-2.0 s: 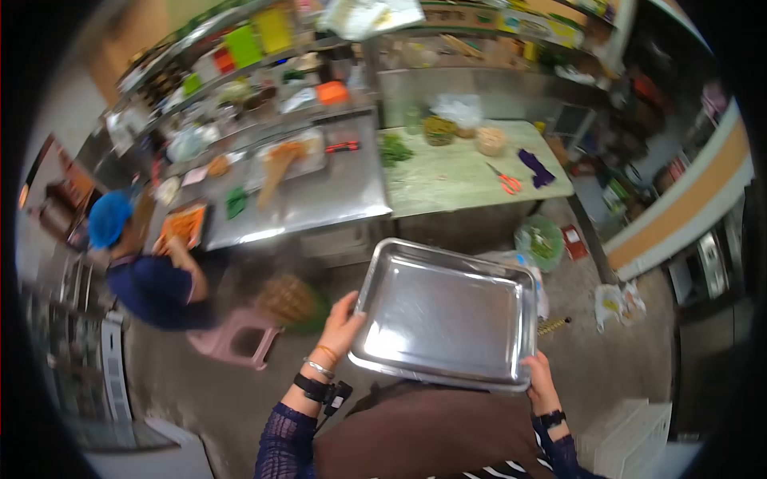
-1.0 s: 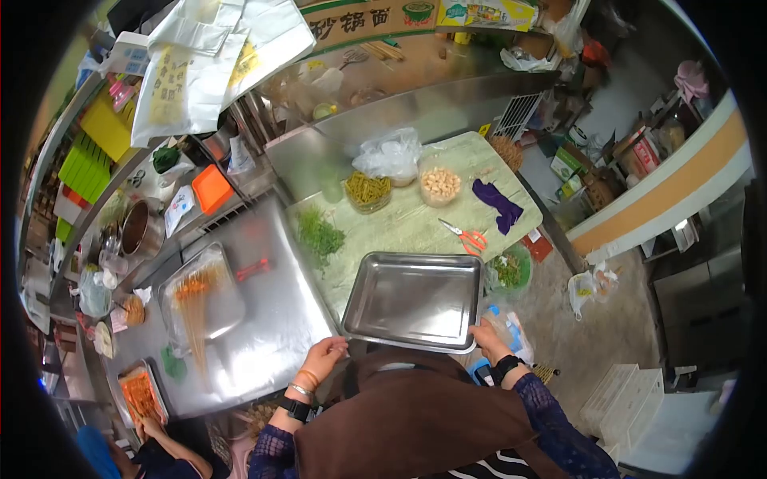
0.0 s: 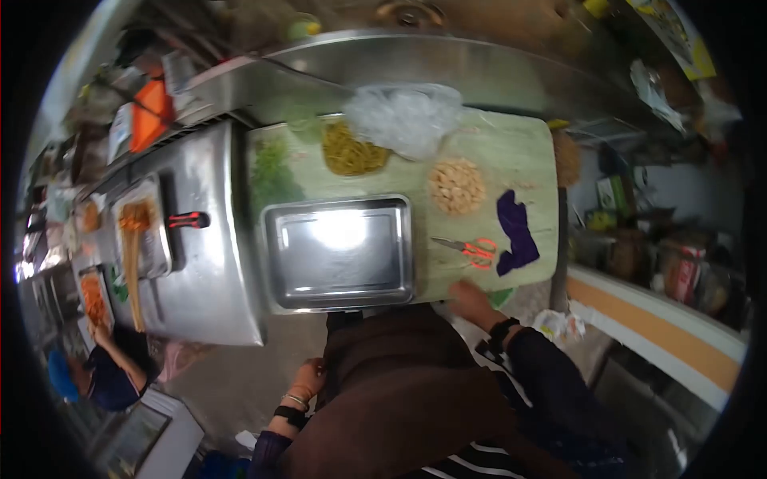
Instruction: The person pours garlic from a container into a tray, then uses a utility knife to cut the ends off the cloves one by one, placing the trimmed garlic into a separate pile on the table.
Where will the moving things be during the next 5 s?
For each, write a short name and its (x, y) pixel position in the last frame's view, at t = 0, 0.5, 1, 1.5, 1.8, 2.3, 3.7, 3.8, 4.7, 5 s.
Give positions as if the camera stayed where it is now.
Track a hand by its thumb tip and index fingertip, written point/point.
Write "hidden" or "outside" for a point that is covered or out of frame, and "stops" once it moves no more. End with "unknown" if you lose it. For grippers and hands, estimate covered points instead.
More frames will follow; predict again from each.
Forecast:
rectangular steel tray: (339, 254) (339, 254) (339, 254) (347, 245) (354, 242) (360, 242) (358, 241) (359, 241) (369, 244) (362, 250)
clear plastic container: (457, 186) (457, 186) (457, 186) (457, 186) (457, 186) (458, 182) (353, 242) (357, 237) (494, 160) (494, 160)
orange-handled scissors: (470, 249) (470, 249) (470, 249) (470, 249) (470, 249) (470, 249) (470, 249) (470, 249) (474, 247) (486, 211)
left hand: (328, 372)/(326, 362) (327, 413)/(331, 407) (345, 312)/(348, 296) (353, 308)/(359, 298) (364, 306)/(368, 301) (371, 307)/(375, 305) (387, 297)/(387, 297) (387, 297)/(387, 296) (387, 306)/(385, 299) (384, 309)/(381, 301)
right hand: (457, 305)/(453, 287) (462, 376)/(450, 375) (454, 283)/(456, 283) (438, 285)/(444, 292) (444, 279)/(444, 282) (472, 199)/(466, 186) (396, 243)/(378, 260) (401, 238)/(389, 248) (464, 258)/(465, 239) (483, 222)/(476, 213)

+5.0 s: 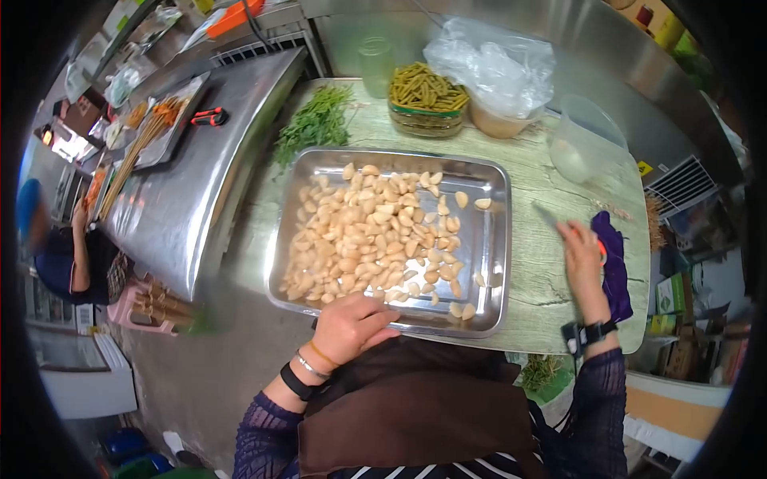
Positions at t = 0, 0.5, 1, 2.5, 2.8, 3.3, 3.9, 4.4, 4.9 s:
rectangular steel tray: (391, 239) (393, 236) (393, 236) (393, 236) (393, 236) (393, 236) (393, 236) (354, 236) (344, 236)
red and black utility knife: (209, 117) (209, 117) (209, 117) (440, 246) (496, 299) (459, 330) (500, 340) (558, 313) (552, 315)
left hand: (393, 331)/(394, 315) (383, 290)/(406, 278) (299, 260)/(313, 237) (387, 250)/(417, 249) (451, 315)/(452, 296) (444, 326)/(462, 292) (467, 360)/(483, 326) (310, 313)/(318, 310) (401, 269)/(401, 245)
right hand: (567, 246)/(560, 228) (518, 251)/(515, 231) (578, 268)/(580, 271) (470, 306)/(471, 251) (485, 296)/(466, 282) (488, 350)/(455, 324) (495, 352)/(486, 338) (557, 318)/(549, 301) (556, 319)/(547, 300)

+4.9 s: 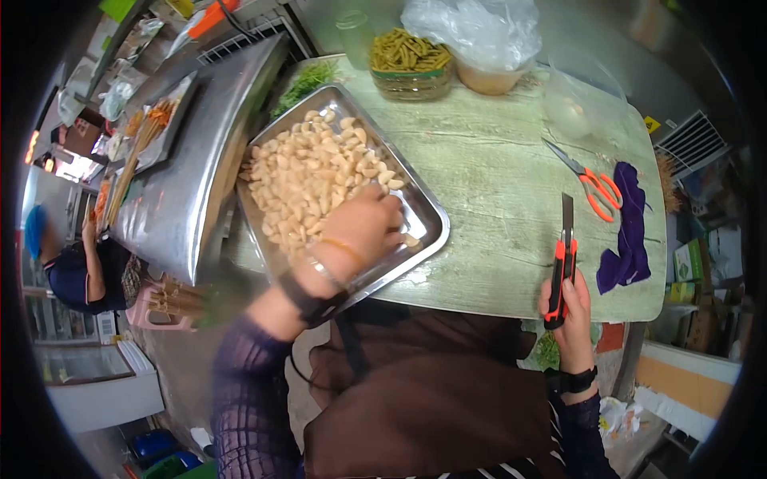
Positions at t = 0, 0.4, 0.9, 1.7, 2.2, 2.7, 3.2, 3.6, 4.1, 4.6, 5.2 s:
red and black utility knife: (562, 274) (565, 279) (549, 314) (540, 316) (542, 322) (590, 299) (554, 301) (534, 307) (531, 315) (521, 307) (574, 316)
peeled garlic clove: hidden (427, 248) (506, 287) (505, 287) (507, 285) (529, 261) (547, 238) stops
peeled garlic clove: hidden hidden hidden hidden hidden hidden hidden (496, 288) (496, 285) (494, 283) (521, 261)
left hand: (395, 232)/(393, 206) (414, 256)/(431, 242) (494, 295)/(514, 288) (496, 294)/(507, 290) (497, 294)/(507, 288) (537, 241)/(545, 232) (354, 266)/(351, 258) (482, 296)/(493, 290) (483, 295)/(497, 287) (482, 292)/(495, 289) (523, 262)/(533, 254)
right hand: (567, 278)/(556, 258) (564, 283)/(557, 263) (544, 335)/(549, 297) (539, 342)/(541, 307) (543, 346)/(543, 313) (586, 318)/(596, 286) (547, 322)/(560, 283) (533, 330)/(539, 290) (530, 339)/(532, 305) (527, 335)/(520, 301) (566, 337)/(577, 302)

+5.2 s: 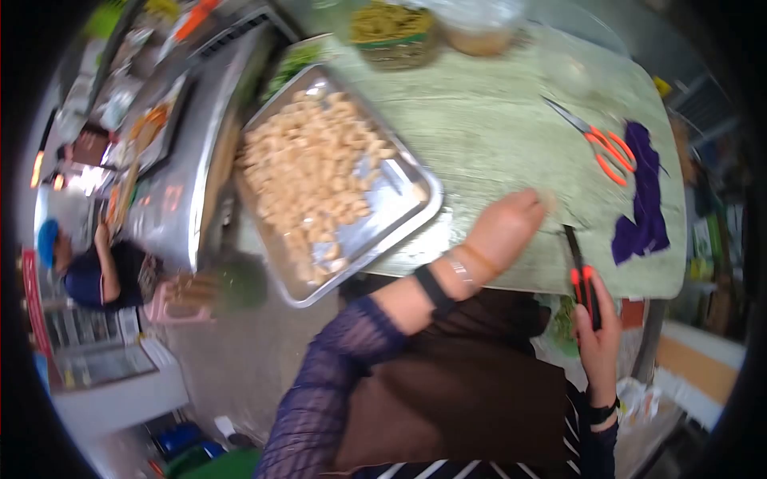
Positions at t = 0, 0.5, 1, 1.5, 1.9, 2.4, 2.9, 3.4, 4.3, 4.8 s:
red and black utility knife: (585, 287) (563, 285) (545, 283) (553, 285) (546, 278) (536, 276) (543, 289) (579, 282) (576, 271) (551, 282)
peeled garlic clove: (523, 225) (546, 205) stops
peeled garlic clove: hidden hidden (395, 258) (503, 247) (504, 246) (499, 244) (503, 244) (540, 222) stops
left hand: (525, 226)/(535, 217) (326, 249)/(323, 238) (387, 260)/(392, 237) (493, 252)/(506, 245) (495, 249)/(506, 246) (495, 248)/(503, 245) (494, 249)/(502, 245) (499, 231)/(509, 220) (316, 238)/(311, 228) (495, 254)/(509, 250)
right hand: (578, 311)/(589, 271) (558, 305)/(570, 263) (542, 307)/(552, 262) (552, 313)/(558, 271) (548, 305)/(552, 263) (544, 309)/(539, 268) (553, 323)/(542, 282) (573, 300)/(587, 261) (569, 285)/(585, 250) (549, 311)/(558, 267)

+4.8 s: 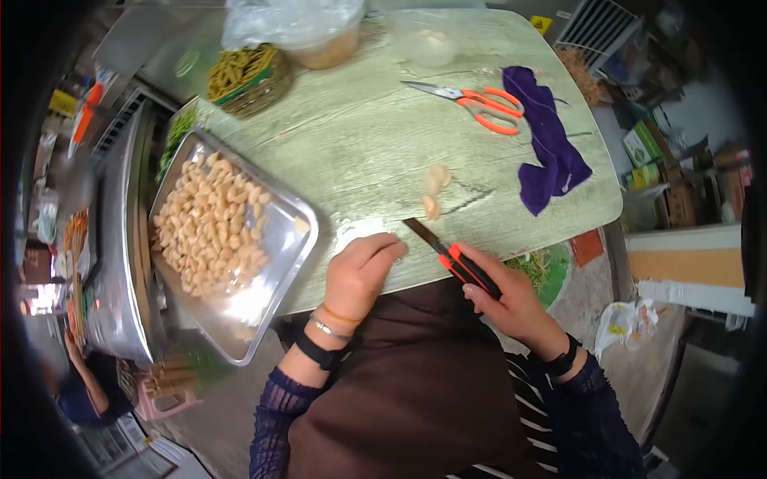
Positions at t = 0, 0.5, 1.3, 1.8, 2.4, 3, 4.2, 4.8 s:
rectangular steel tray: (231, 243) (231, 243) (231, 243) (231, 243) (212, 259) (212, 267) (205, 260) (205, 260)
red and black utility knife: (459, 262) (452, 271) (432, 264) (487, 260) (485, 227) (483, 224) (458, 249) (444, 266)
peeled garlic clove: (401, 248) (399, 251) (396, 249) (409, 233) (424, 214) stops
left hand: (392, 256)/(401, 248) (391, 259)/(399, 253) (392, 258)/(397, 253) (412, 230)/(414, 219) (263, 338)/(264, 330) (236, 366)/(234, 361) (381, 262)/(377, 251) (383, 263)/(389, 255)
right hand: (469, 291)/(462, 245) (465, 296)/(452, 254) (452, 289)/(433, 254) (491, 284)/(490, 238) (479, 241)/(488, 198) (478, 238)/(487, 196) (462, 275)/(460, 226) (460, 292)/(444, 248)

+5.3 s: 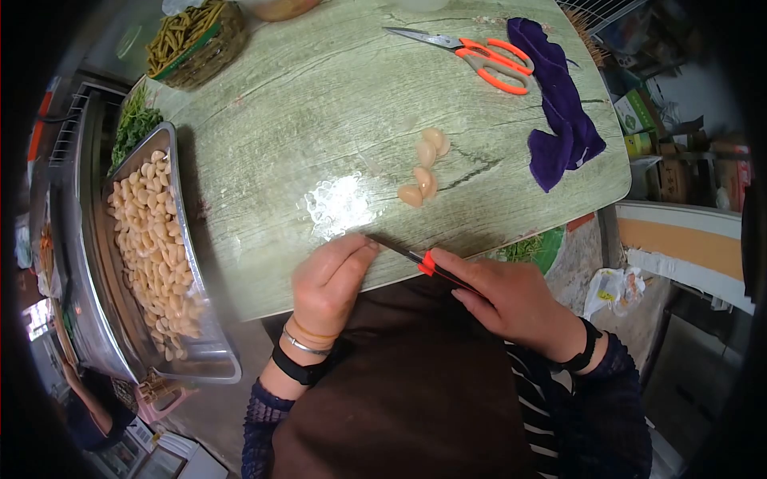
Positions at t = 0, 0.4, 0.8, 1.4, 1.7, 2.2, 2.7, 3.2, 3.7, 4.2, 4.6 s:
red and black utility knife: (436, 267) (418, 262) (485, 267) (487, 230) (482, 237) (457, 264) (436, 276) (418, 266) (474, 286) (484, 259) (465, 265)
peeled garlic clove: (373, 244) (376, 243) (391, 222) (413, 192) stops
peeled garlic clove: hidden hidden hidden hidden hidden (381, 248) (376, 255) (379, 252) (392, 229) (404, 205) (404, 205)
left hand: (368, 254)/(372, 250) (366, 254)/(370, 251) (391, 236)/(391, 226) (165, 269)/(156, 260) (156, 285)/(146, 280) (365, 266)/(380, 254) (368, 265)/(374, 261) (368, 269)/(374, 263) (384, 252)/(390, 243) (168, 251)/(160, 234) (166, 245)/(155, 229)
right hand: (457, 294)/(433, 251) (455, 288)/(417, 255) (492, 291)/(488, 243) (484, 253)/(484, 211) (476, 255)/(474, 215) (465, 294)/(455, 241) (453, 296)/(426, 262) (446, 290)/(410, 257) (483, 306)/(470, 266) (483, 280)/(481, 230) (467, 286)/(461, 236)

